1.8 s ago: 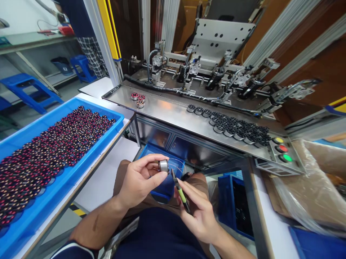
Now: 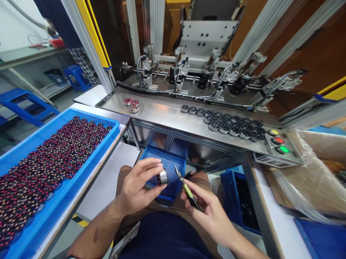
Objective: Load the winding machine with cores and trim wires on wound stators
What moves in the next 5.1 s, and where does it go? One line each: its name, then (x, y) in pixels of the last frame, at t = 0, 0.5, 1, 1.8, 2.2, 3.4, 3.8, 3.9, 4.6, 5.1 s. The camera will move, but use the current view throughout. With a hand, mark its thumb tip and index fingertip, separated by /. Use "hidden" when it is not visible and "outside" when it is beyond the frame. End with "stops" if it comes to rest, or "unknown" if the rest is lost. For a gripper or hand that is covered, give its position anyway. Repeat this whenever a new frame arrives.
green-and-black wire cutters: (187, 189) (186, 209) (182, 207) (192, 192) (192, 194) (155, 113) (155, 111) (154, 111) (160, 108) (160, 111)
copper-wound stator: (162, 177) (163, 177) (162, 180) (159, 176) (148, 176) (58, 189) hidden hidden hidden hidden
red-wound stator: (128, 101) (128, 101) (128, 101) (128, 101) (128, 101) (128, 101) (128, 101) (128, 101) (127, 103) (117, 134)
left hand: (162, 183)/(163, 169) (160, 183)/(165, 173) (159, 185)/(160, 174) (157, 182)/(163, 177) (140, 183)/(148, 153) (63, 192)/(63, 182) (69, 177)/(65, 167) (81, 151)/(76, 141) (132, 102)/(128, 93) (121, 138)/(99, 117)
right hand: (188, 203)/(177, 178) (199, 237)/(183, 196) (191, 232)/(176, 191) (191, 206)/(184, 179) (194, 207)/(186, 181) (156, 117)/(162, 115) (157, 115)/(159, 113) (158, 114)/(159, 112) (158, 112)/(160, 108) (155, 110)/(155, 106)

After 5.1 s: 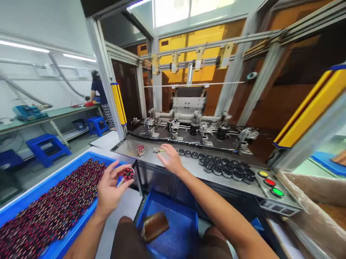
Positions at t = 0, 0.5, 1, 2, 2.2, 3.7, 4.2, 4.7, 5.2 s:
red-wound stator: (128, 174) (165, 216) (165, 217) (171, 222) (172, 228) (171, 229) (172, 230) (167, 223) (168, 227)
left hand: (133, 177)/(120, 160) (163, 223)/(156, 198) (166, 218)/(164, 205) (171, 235)/(168, 197) (177, 243)/(167, 198) (175, 232)/(171, 214) (177, 234)/(173, 214) (175, 232)/(170, 208) (174, 234)/(172, 211)
right hand: (158, 155)/(158, 151) (171, 210)/(178, 226) (170, 242)/(168, 238) (178, 218)/(183, 233) (176, 226)/(186, 245) (177, 218)/(180, 229) (178, 213)/(180, 223) (179, 221)/(181, 232) (182, 225)/(181, 228)

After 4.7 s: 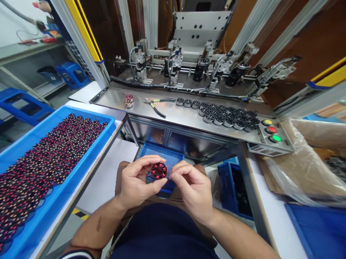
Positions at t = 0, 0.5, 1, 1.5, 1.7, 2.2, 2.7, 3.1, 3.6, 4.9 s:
red-wound stator: (159, 170) (160, 174) (160, 177) (165, 184) (167, 182) (167, 176) (167, 170) (168, 169) (169, 173) (169, 174)
left hand: (167, 179)/(162, 161) (166, 181)/(165, 163) (166, 181)/(165, 165) (173, 197)/(173, 175) (173, 195)/(174, 174) (178, 188)/(167, 167) (162, 178)/(171, 166) (157, 178)/(164, 166) (165, 181)/(168, 170) (170, 197)/(167, 174)
right hand: (172, 172)/(173, 179) (176, 175)/(174, 178) (174, 182)/(172, 189) (174, 205)/(166, 190) (172, 196)/(168, 195) (180, 178)/(176, 182) (180, 169)/(175, 176) (181, 164)/(178, 174) (181, 174)/(178, 180) (180, 168)/(178, 176)

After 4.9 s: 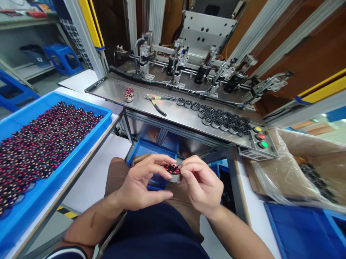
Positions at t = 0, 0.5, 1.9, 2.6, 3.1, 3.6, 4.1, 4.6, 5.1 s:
red-wound stator: (172, 172) (172, 172) (168, 183) (172, 171) (168, 161) (170, 164) (172, 170) (171, 170) (172, 179)
left hand: (173, 195)/(171, 172) (171, 179)/(177, 169) (160, 163)/(182, 189) (167, 169)/(181, 174) (169, 173)/(165, 158) (168, 179)/(166, 159) (174, 180)/(174, 160) (172, 181)/(174, 161) (169, 182)/(183, 171)
right hand: (183, 167)/(180, 175) (183, 178)/(193, 166) (185, 175)/(178, 184) (189, 164)/(186, 177) (182, 162)/(182, 177) (184, 164)/(164, 170) (174, 177)/(179, 164) (183, 172)/(182, 180) (186, 177)/(188, 184)

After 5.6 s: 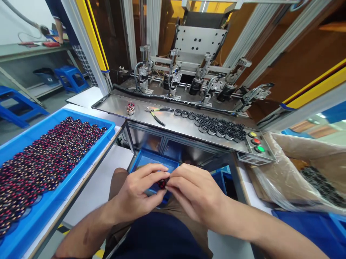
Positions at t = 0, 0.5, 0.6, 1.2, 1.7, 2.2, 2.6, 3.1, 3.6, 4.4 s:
green-and-black wire cutters: (156, 114) (153, 112) (155, 113) (168, 135) (172, 192) (170, 190) (170, 193) (169, 190) (170, 189) (178, 198)
red-wound stator: (163, 183) (136, 165) (133, 165) (136, 164) (154, 167) (151, 167) (151, 170) (152, 173) (153, 175) (156, 171)
left hand: (163, 186)/(172, 175) (140, 172)/(138, 159) (137, 171)/(135, 158) (139, 169)/(139, 157) (158, 173)/(156, 158) (155, 174)/(152, 159) (151, 170)/(153, 163) (151, 175)/(154, 168) (153, 179)/(155, 172) (154, 177)/(157, 169)
right hand: (170, 189)/(167, 193) (152, 119)/(155, 107) (151, 119)/(154, 109) (168, 136)/(160, 130) (170, 202)/(164, 177) (171, 196)/(162, 176) (172, 199)/(162, 175) (172, 198)/(161, 174) (172, 196)/(161, 173) (187, 221)/(174, 185)

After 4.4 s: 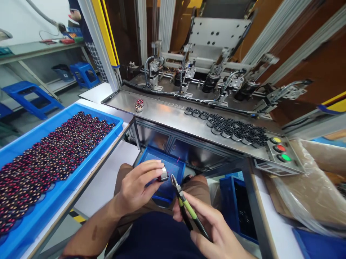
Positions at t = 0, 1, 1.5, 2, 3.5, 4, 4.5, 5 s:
green-and-black wire cutters: (185, 204) (180, 201) (185, 193) (191, 193) (160, 111) (161, 108) stops
red-wound stator: (162, 173) (160, 175) (159, 173) (152, 172) (53, 185) hidden hidden hidden
copper-wound stator: (139, 107) (139, 107) (139, 107) (139, 107) (139, 107) (139, 107) (136, 106) (138, 149)
left hand: (160, 180)/(164, 172) (157, 182)/(156, 172) (156, 178)/(159, 168) (148, 180)/(146, 151) (58, 190)/(58, 180) (125, 106)/(125, 102) (144, 108)/(139, 99) (141, 154)/(113, 129)
right hand: (194, 230)/(181, 190) (182, 222)/(174, 187) (184, 211)/(176, 182) (190, 209)/(185, 181) (158, 114)/(164, 113) (161, 111)/(162, 108) (167, 102)/(170, 98) (152, 163)/(153, 158)

